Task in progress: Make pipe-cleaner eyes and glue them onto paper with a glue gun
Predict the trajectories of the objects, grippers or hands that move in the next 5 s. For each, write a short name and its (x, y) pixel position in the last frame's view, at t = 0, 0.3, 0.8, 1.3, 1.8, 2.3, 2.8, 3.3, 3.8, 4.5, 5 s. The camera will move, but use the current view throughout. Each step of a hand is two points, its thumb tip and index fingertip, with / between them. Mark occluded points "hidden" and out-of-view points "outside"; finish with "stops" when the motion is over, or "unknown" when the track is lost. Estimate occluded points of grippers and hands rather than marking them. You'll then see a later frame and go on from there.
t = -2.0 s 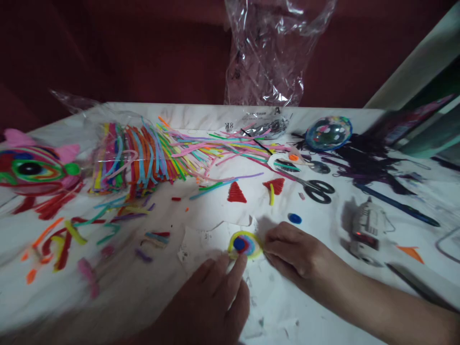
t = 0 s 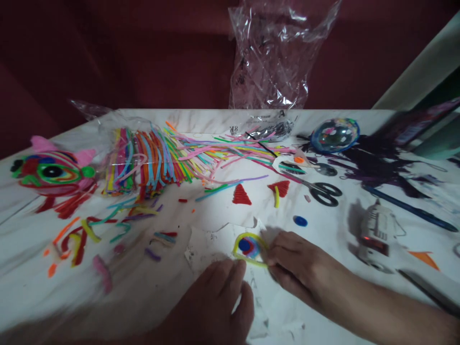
right hand: (269, 264)/(266, 273) (269, 270)/(270, 286) (268, 272)/(267, 285) (275, 249)/(275, 261) (274, 244)/(274, 256) (270, 247)/(269, 257) (271, 248)/(270, 260) (267, 251)/(274, 260) (271, 246)/(273, 256) (272, 241)/(268, 252) (273, 243)/(273, 253)

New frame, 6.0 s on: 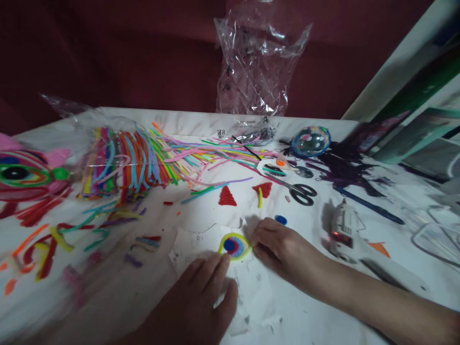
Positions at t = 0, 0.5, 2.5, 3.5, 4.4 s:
short yellow pipe-cleaner piece: (241, 256) (241, 257) (237, 229) (259, 263) (258, 260)
black-handled scissors: (291, 188) (291, 188) (317, 181) (273, 263) (299, 182)
left hand: (225, 299)/(231, 286) outside/(234, 288) (243, 227)/(232, 225) (258, 260)/(247, 267) (260, 253)/(252, 251)
right hand: (255, 243)/(252, 254) (253, 246)/(256, 257) (312, 188)/(308, 177) (273, 280)/(264, 257) (296, 198)/(295, 184)

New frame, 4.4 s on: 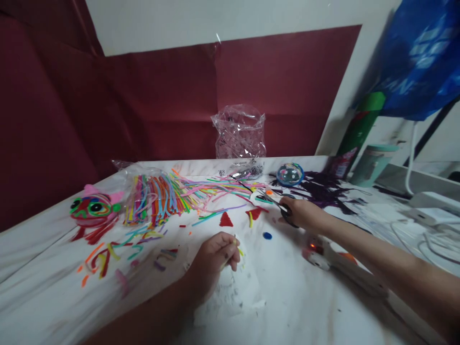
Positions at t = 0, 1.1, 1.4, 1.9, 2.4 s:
short yellow pipe-cleaner piece: (239, 251) (228, 247) hidden hidden hidden
white hot glue gun: (318, 253) (319, 246) (326, 249) (287, 265) (289, 273)
left hand: (239, 244)/(238, 248) (230, 232)/(229, 238) (237, 247)/(235, 252) (243, 295)/(247, 308) (240, 306)/(243, 314)
right hand: (280, 218)/(279, 208) (336, 261)/(342, 259) (332, 266)/(329, 264) (288, 281)/(286, 293) (289, 289)/(277, 280)

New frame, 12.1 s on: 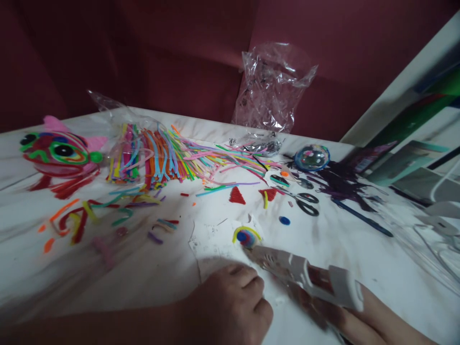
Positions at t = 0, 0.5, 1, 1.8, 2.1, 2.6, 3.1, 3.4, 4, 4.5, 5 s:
short yellow pipe-cleaner piece: hidden hidden hidden hidden (260, 244) (262, 251) (269, 251) (261, 246) (263, 243) (262, 242) (263, 248)
white hot glue gun: (313, 275) (317, 277) (397, 256) (385, 264) stops
left hand: (264, 312)/(255, 315) (263, 313)/(255, 316) (264, 305)/(258, 320) (251, 246)/(245, 260) (254, 250)/(248, 262) (255, 255)/(250, 269) (253, 256)/(249, 271) (248, 231)/(248, 252) (241, 231)/(240, 240) (243, 239)/(239, 250) (244, 242)/(241, 257)
right hand: (311, 302)/(287, 273) (319, 300)/(299, 280) (380, 275)/(370, 267) unknown

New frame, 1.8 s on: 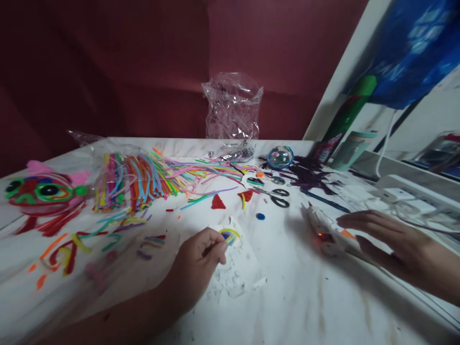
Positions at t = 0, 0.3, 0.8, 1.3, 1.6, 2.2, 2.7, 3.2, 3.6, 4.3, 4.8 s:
left hand: (225, 244)/(222, 257) (227, 247)/(224, 258) (227, 251)/(224, 263) (227, 252)/(224, 265) (218, 232)/(223, 250) (214, 233)/(216, 241) (218, 239)/(216, 250) (218, 242)/(216, 254) (218, 238)/(214, 248) (218, 236)/(216, 248) (206, 241)/(213, 242)

